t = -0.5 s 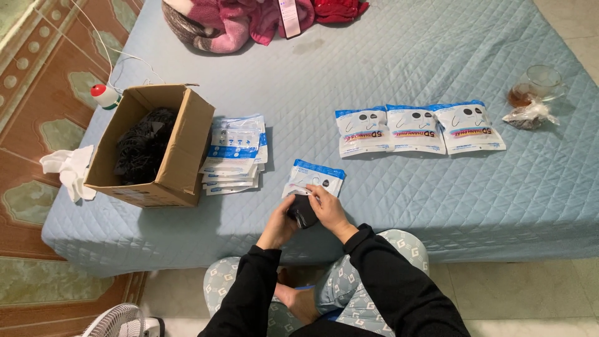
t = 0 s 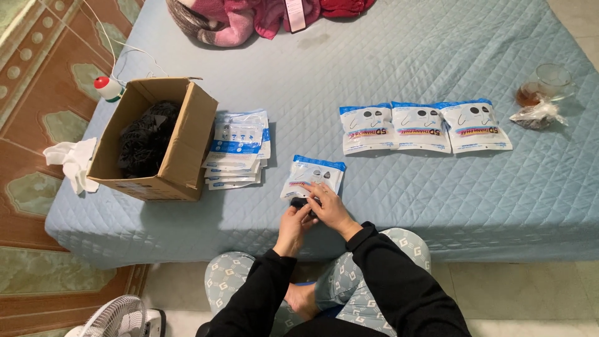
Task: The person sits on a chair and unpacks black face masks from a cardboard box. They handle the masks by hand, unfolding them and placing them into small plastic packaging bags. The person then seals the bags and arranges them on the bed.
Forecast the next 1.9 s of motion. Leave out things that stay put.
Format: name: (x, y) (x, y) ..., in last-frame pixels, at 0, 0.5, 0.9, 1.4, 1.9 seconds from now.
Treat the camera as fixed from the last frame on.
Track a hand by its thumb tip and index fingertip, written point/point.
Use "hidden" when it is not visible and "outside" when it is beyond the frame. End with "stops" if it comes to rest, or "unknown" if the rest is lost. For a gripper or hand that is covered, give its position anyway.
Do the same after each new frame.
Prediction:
left hand: (310, 204)/(309, 205) (309, 207)/(309, 200) (288, 196)/(284, 182) (292, 195)/(273, 180) (299, 192)/(286, 181)
right hand: (305, 199)/(311, 200) (305, 204)/(308, 194) (296, 213)/(294, 184) (305, 199)/(306, 188) (313, 181)/(314, 188)

